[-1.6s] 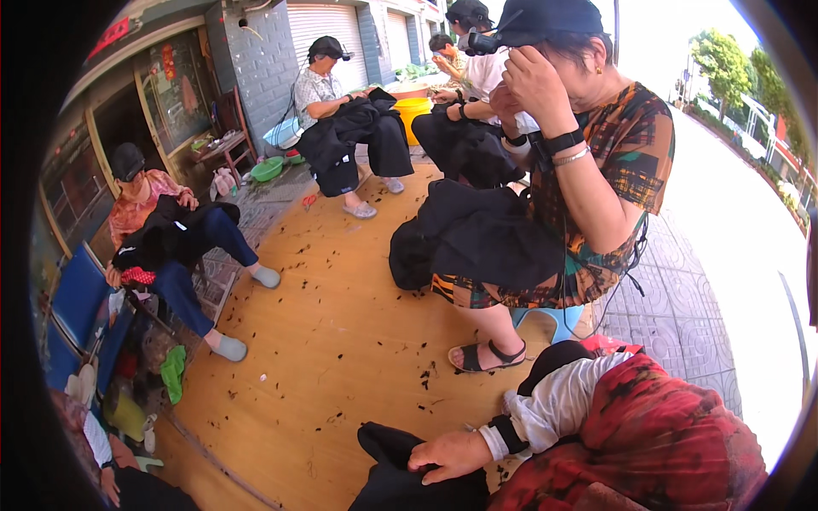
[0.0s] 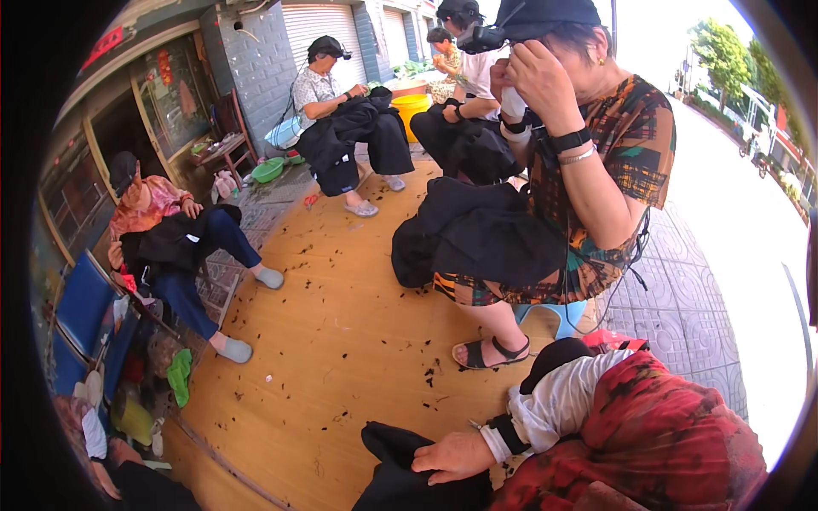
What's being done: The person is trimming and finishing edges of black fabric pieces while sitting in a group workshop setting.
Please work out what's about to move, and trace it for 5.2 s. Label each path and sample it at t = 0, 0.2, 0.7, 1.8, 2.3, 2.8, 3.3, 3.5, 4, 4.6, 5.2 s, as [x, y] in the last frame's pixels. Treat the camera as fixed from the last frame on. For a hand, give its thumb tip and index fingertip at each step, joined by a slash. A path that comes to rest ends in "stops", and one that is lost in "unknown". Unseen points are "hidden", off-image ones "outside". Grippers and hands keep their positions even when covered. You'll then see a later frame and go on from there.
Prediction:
black fabric garment: [409, 483] [407, 485] [405, 481] [410, 484] [407, 487] [408, 489] [410, 480] [410, 482] outside outside [392, 489]
right hand: [434, 484]/[419, 471] [435, 485]/[419, 473] [435, 486]/[421, 473] [438, 486]/[423, 473] [437, 487]/[423, 473] [436, 489]/[421, 475] [431, 489]/[419, 476] [430, 489]/[418, 476] [426, 481]/[421, 473] [412, 453]/[413, 448] [420, 467]/[420, 461]

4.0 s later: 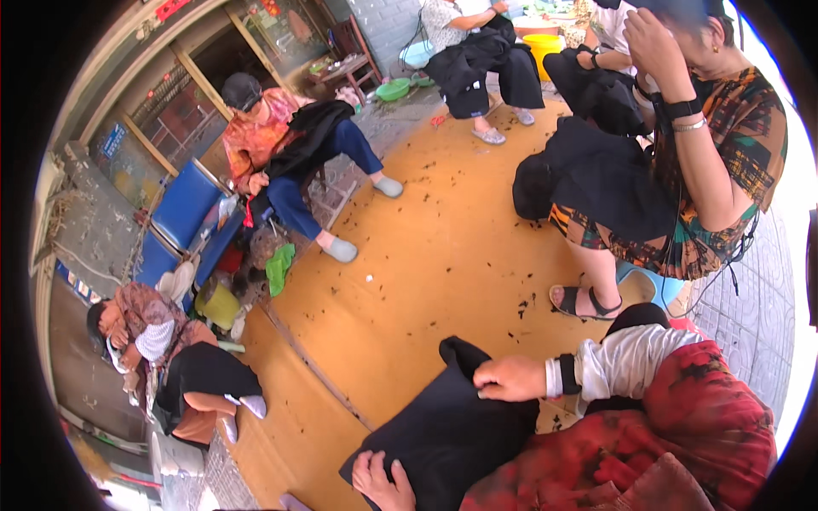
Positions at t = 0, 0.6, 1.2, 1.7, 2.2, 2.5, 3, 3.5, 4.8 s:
black fabric garment: [445, 434] [424, 433] [451, 394] [447, 380] [444, 383] [443, 383] [441, 382] [444, 381] [465, 360]
left hand: [391, 462]/[381, 454] outside [404, 472]/[383, 466] stops
right hand: [483, 397]/[482, 388] [484, 363]/[486, 359] [484, 380]/[486, 375] [491, 395]/[491, 387] [493, 404]/[490, 396] [491, 406]/[490, 397] [490, 405]/[488, 396] stops

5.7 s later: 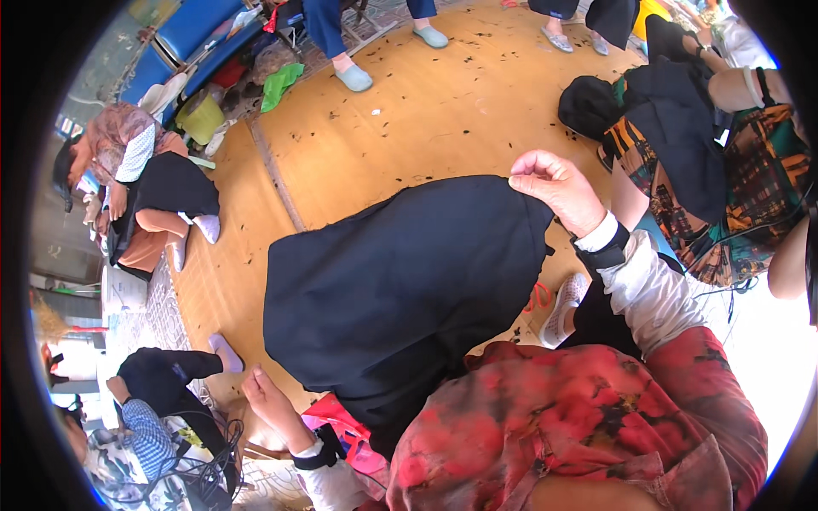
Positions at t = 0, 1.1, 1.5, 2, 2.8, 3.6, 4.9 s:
black fabric garment: [403, 284] [438, 285] [453, 284] [471, 283] [401, 316] [390, 329] [347, 309]
left hand: [258, 372]/[258, 368] [349, 390]/[343, 393] [316, 322]/[311, 320] [426, 256]/[425, 229] [375, 406]/[370, 411] [344, 368]/[375, 362] [357, 325]/[369, 309]
right hand: [516, 181]/[514, 176] [625, 168]/[597, 197] [631, 179]/[595, 212] [612, 327]/[587, 355] [503, 268]/[484, 257] [352, 339]/[343, 312] [436, 320]/[448, 316]

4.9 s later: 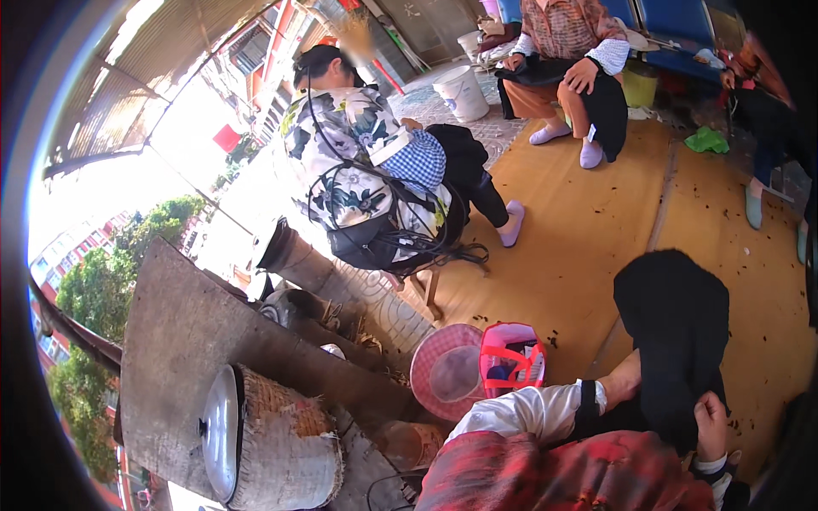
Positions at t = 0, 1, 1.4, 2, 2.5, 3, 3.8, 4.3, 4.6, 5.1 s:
black fabric garment: [675, 335] [666, 350] [679, 375] [685, 374] [700, 368] [700, 367] [716, 372] [715, 376] [710, 370] [701, 373]
left hand: [664, 348]/[673, 350] [625, 349]/[643, 348] [600, 408]/[596, 414] [602, 350]/[611, 353] [604, 357]/[604, 363] [623, 344]/[627, 335] [647, 362]/[658, 344] [663, 385]/[675, 355] [671, 362]/[672, 359] [587, 302]/[588, 308]
right hand: [697, 405]/[699, 412] [704, 384]/[702, 389] [737, 405]/[736, 413] [691, 409]/[702, 395] [731, 388]/[745, 369] [733, 424]/[725, 415] [740, 436]/[746, 417] [687, 421]/[700, 385] [700, 414]/[701, 390] [696, 420]/[706, 392]

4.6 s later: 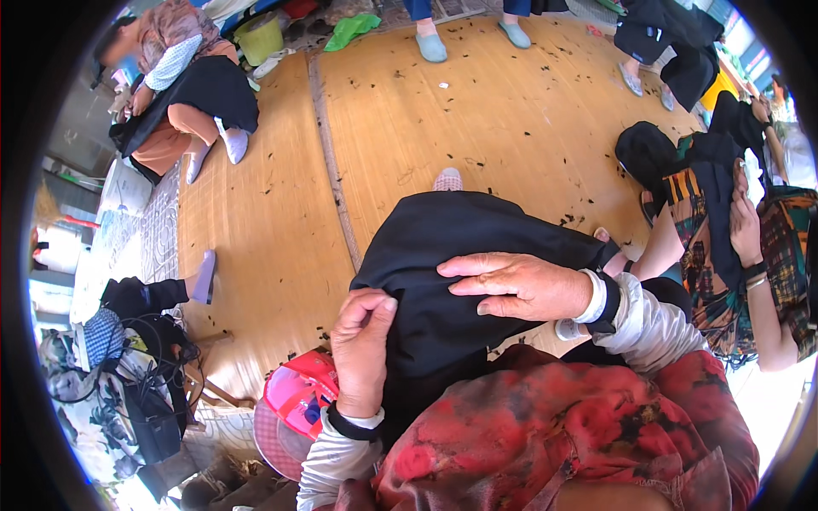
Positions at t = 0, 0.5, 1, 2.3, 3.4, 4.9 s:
black fabric garment: [447, 262] [436, 280] [423, 259] [452, 277] [444, 308] [447, 286]
left hand: [389, 303]/[387, 300] [279, 319]/[289, 318] [296, 347]/[287, 343] [371, 313]/[355, 292] [385, 400]/[398, 395] [401, 283]/[409, 263]
right hand: [485, 311]/[455, 295] [487, 321]/[463, 292] [535, 219]/[533, 210] [535, 358]/[530, 344] [497, 342]/[492, 325] [444, 373]/[417, 348]

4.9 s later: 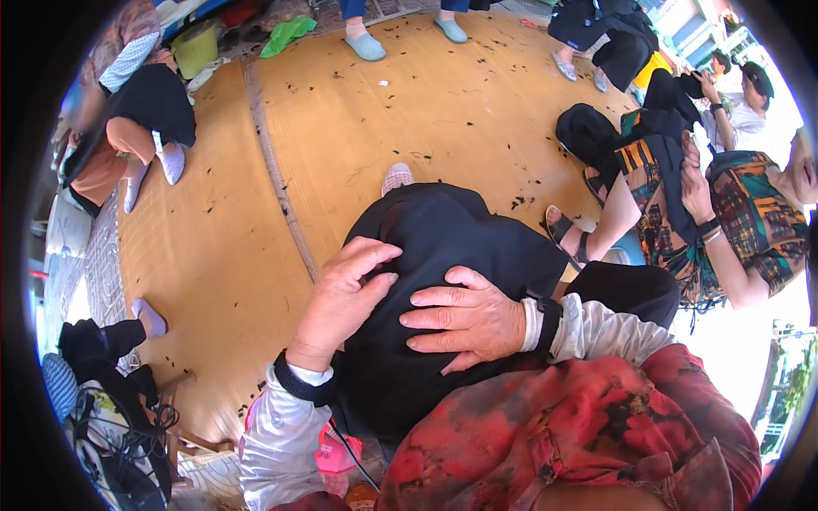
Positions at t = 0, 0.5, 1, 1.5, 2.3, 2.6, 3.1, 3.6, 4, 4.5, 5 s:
black fabric garment: [441, 275] [441, 262] [440, 296] [440, 273] [521, 353] [404, 319] [422, 308] [381, 316] [305, 334] [299, 318] [367, 325]
left hand: [391, 279]/[397, 256] [402, 248]/[400, 248] [331, 300]/[338, 313] [343, 291]/[345, 291] outside [255, 418]/[246, 402] [348, 402]/[342, 380] [284, 356]/[266, 329] [154, 442]/[166, 351] [155, 374]/[160, 320] [294, 363]/[260, 356]
right hand: [450, 368]/[422, 347] [465, 362]/[441, 335] [479, 346]/[455, 343] [477, 354]/[455, 332] [584, 203]/[611, 200] [550, 324]/[543, 303] [478, 261]/[458, 200] [471, 277]/[458, 238] [492, 369]/[442, 326] [471, 361]/[428, 297] [485, 328]/[452, 289]

